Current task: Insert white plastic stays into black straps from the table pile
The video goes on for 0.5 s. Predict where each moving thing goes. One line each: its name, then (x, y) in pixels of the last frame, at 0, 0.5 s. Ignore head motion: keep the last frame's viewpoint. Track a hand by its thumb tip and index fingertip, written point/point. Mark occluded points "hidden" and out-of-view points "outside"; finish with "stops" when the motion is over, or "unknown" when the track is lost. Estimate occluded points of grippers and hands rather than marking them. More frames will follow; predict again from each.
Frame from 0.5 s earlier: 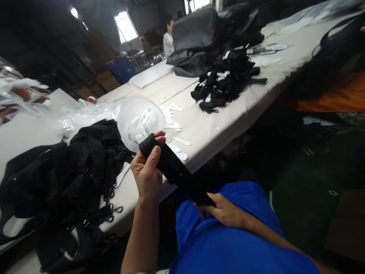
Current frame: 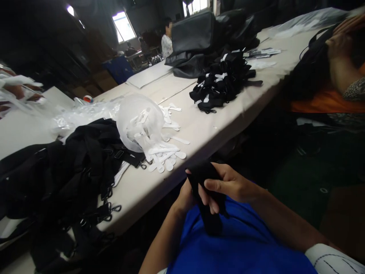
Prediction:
black fabric strap: (206, 192) (201, 169)
left hand: (187, 170)/(208, 185) (190, 168)/(192, 166)
right hand: (209, 185)/(199, 182) (202, 165)/(195, 149)

